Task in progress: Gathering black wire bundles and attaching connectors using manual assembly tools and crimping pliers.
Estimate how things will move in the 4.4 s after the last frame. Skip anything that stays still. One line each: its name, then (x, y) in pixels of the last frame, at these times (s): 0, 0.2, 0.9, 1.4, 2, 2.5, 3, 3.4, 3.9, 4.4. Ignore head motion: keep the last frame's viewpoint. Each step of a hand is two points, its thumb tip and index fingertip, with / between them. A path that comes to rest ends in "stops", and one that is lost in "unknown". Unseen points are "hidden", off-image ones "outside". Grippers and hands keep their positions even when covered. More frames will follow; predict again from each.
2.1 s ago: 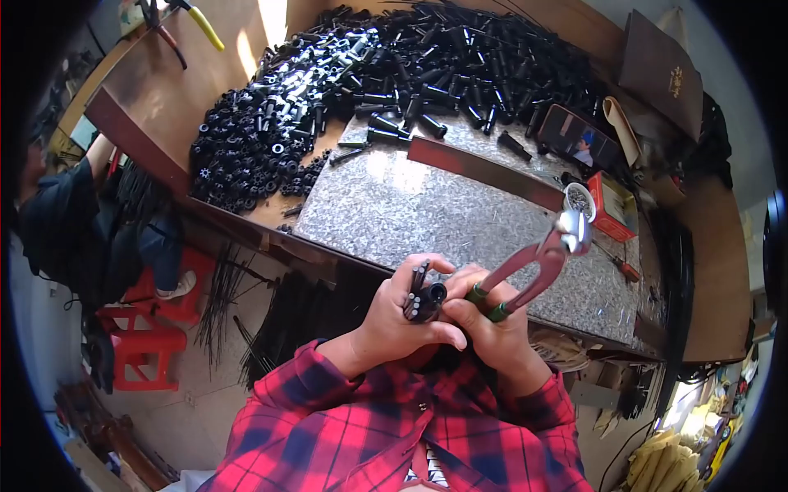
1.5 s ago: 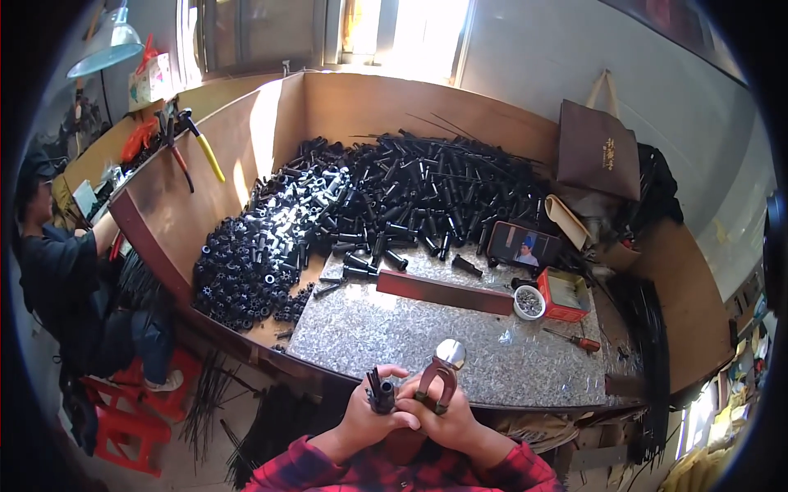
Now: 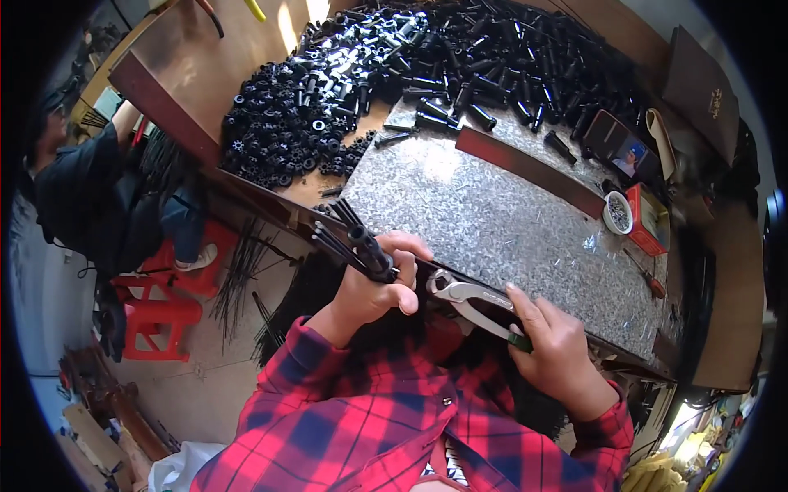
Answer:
green-handled steel pincers: (478, 307) (476, 315) (484, 315) (484, 321) (497, 334) (596, 279) (610, 304) stops
wired bundle of black umbrella ribs: (367, 253) (394, 269) (406, 276) (404, 278) (406, 288) (465, 327) (525, 364) (690, 375) (499, 324) (585, 332)
left hand: (417, 315)/(432, 256) (438, 337)/(451, 278) (453, 346)/(459, 284) (448, 350)/(457, 284) (461, 325)/(454, 304) (300, 219)/(315, 219) unknown
right hand: (518, 334)/(511, 286) (517, 336)/(510, 291) (533, 330)/(524, 282) (531, 338)/(517, 288) (530, 351)/(513, 308) (526, 286)/(553, 246) (477, 401)/(500, 306) (575, 384)/(582, 376) (439, 354)/(466, 344) (539, 346)/(568, 317)

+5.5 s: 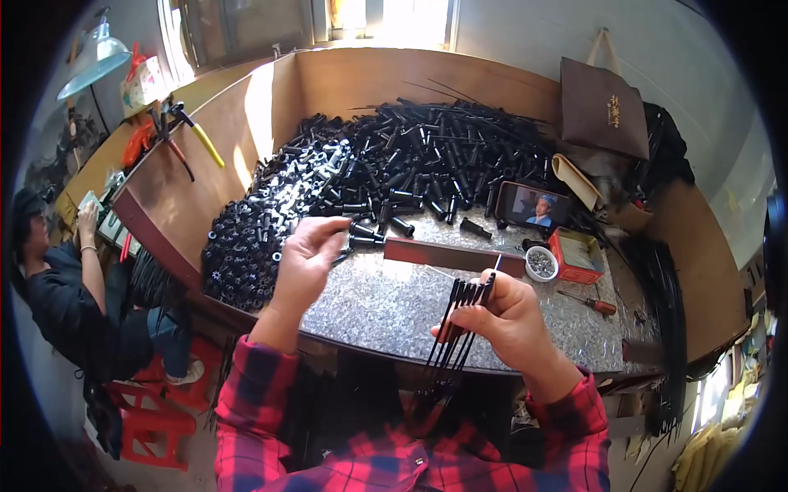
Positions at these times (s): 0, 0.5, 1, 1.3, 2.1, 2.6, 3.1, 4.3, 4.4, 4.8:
wired bundle of black umbrella ribs: (453, 338) (437, 385) (425, 409) (421, 409) (410, 374) (430, 379) (463, 371) (467, 349) (466, 340) (413, 341)
small black notched ring connector: (341, 234) (420, 301) (414, 342) (404, 340) (380, 314) (405, 327) (450, 299) (458, 297) (455, 278) (388, 291)
left hand: (343, 240)/(344, 225) (408, 318)/(417, 274) (397, 356)/(409, 321) (391, 355)/(404, 315) (362, 324)/(376, 295) (380, 337)/(392, 308) (429, 303)/(455, 275) (449, 295)/(472, 252) (454, 274)/(463, 222) (410, 306)/(394, 271)
right hand: (457, 314)/(463, 305) (433, 357)/(434, 340) (422, 371)/(417, 354) (417, 369)/(410, 351) (404, 362)/(405, 356) (421, 363)/(413, 357) (445, 334)/(441, 333) (448, 331)/(448, 325) (449, 321)/(451, 314) (395, 322)/(414, 313)

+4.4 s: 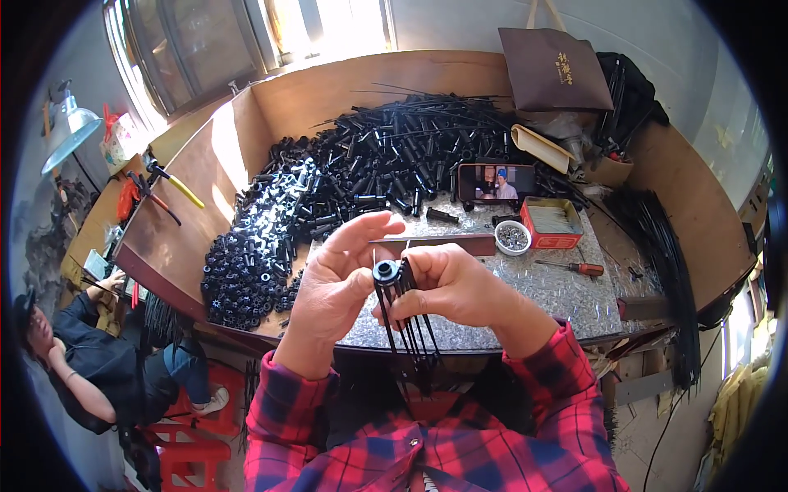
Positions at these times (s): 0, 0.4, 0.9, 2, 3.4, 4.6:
wired bundle of black umbrella ribs: (408, 325) (373, 333) (338, 336) (365, 356) (358, 364) (408, 377)
small black notched ring connector: (387, 271) (343, 292) (333, 330) (358, 349) (351, 354) (402, 371)
clear plastic cup: hidden hidden hidden (594, 189) (618, 264) hidden
left hand: (373, 268)/(389, 218) (363, 301)/(344, 273) (346, 334)/(343, 318) (370, 346)/(354, 325) (368, 351)/(365, 349) (422, 370)/(406, 360)
right hand: (391, 310)/(394, 304) (354, 318)/(374, 308) (349, 341)/(363, 333) (602, 196)/(605, 198) (632, 275)/(624, 277) (564, 361)/(569, 352)

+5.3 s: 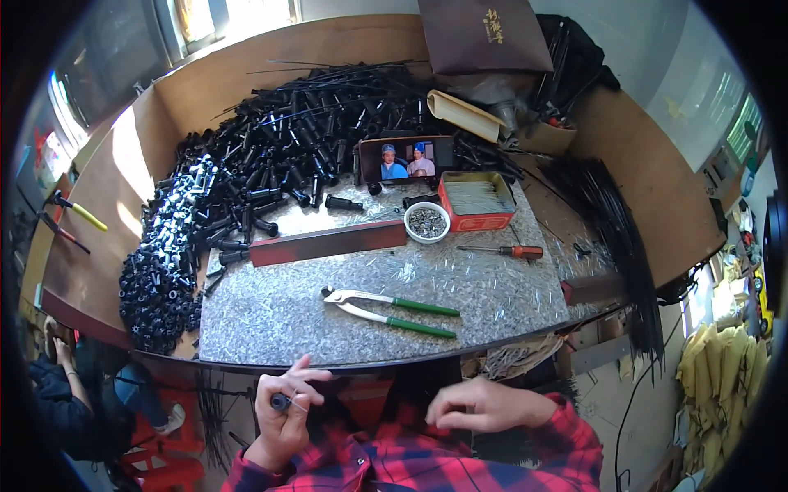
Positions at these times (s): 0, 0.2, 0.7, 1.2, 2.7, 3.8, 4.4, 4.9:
green-handled steel pincers: (389, 312) (383, 304) (391, 296) (379, 355) (386, 411) (421, 288) (416, 213) (421, 188)
wired bundle of black umbrella ribs: (286, 406) (275, 402) (266, 391) (287, 392) (305, 400) (292, 396) (298, 410) (296, 405)
small black notched ring connector: (280, 401) (270, 397) (261, 387) (283, 388) (297, 397) (290, 393) (296, 407) (294, 403)
left hand: (306, 394)/(295, 389) (294, 392)/(282, 389) (311, 402)/(260, 356) (327, 416)/(284, 355) (339, 434)/(318, 393) (337, 426)/(298, 363) (345, 437)/(301, 376) (347, 425)/(299, 372)
right hand: (443, 420)/(442, 413) (401, 350)/(417, 332) (406, 323)/(419, 309) (399, 350)/(409, 345) (416, 440)/(401, 424) (426, 297)/(425, 288) (441, 224)/(441, 212) (436, 212)/(445, 205)

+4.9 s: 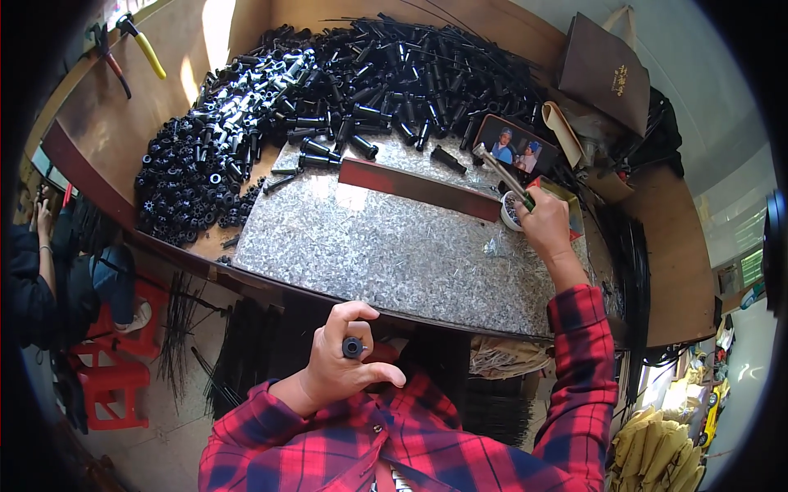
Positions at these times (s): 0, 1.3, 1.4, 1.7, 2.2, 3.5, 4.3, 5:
green-handled steel pincers: (507, 177) (471, 290) (471, 290) (454, 281) (459, 303) (408, 331) (418, 339) (419, 347)
wired bundle of black umbrella ribs: (355, 351) (372, 360) (371, 359) (371, 359) (367, 350) (309, 325) (339, 331) (336, 327)
small black notched ring connector: (352, 348) (368, 357) (369, 357) (367, 357) (363, 347) (305, 322) (336, 327) (333, 322)
left hand: (407, 383)/(371, 314) (421, 401)/(401, 322) (421, 400)/(402, 321) (419, 396)/(398, 323) (410, 397)/(375, 307) (356, 371)/(320, 277) (396, 368)/(351, 292) (393, 374)/(355, 291)
right hand: (519, 204)/(528, 201) (405, 333)/(403, 331) (405, 332)/(403, 330) (399, 331)/(401, 328) (385, 352)/(385, 342) (420, 362)/(417, 316) (452, 343)/(436, 305) (468, 360)/(438, 320)

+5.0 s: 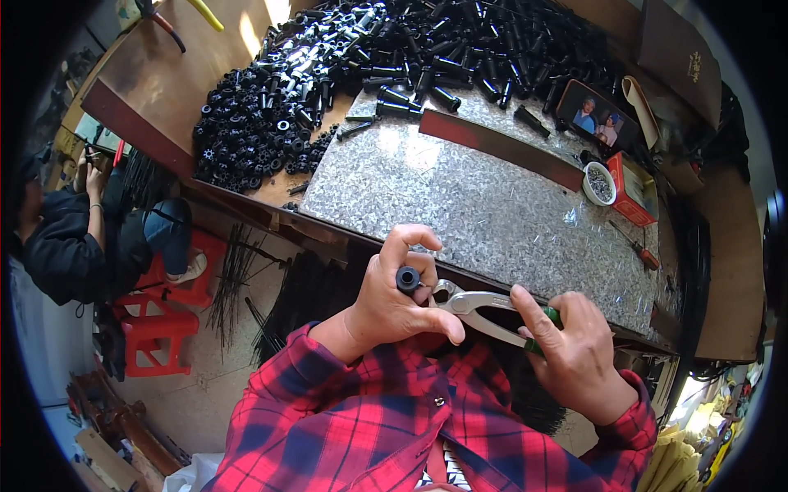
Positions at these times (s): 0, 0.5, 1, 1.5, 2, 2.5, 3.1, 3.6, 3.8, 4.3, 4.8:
green-handled steel pincers: (489, 315) (478, 336) (545, 260) (544, 253) (541, 245) (546, 240) (565, 268) (578, 263) (586, 269) stops
wired bundle of black umbrella ribs: (410, 283) (411, 310) (256, 323) (218, 324) (274, 335) (240, 316) (302, 255) hidden hidden hidden hidden
small black notched ring connector: (408, 278) (408, 303) (248, 318) (209, 320) (271, 340) (232, 310) hidden hidden hidden hidden hidden
right hand: (540, 334)/(521, 286) (520, 366)/(501, 307) (521, 317)/(536, 247) unknown

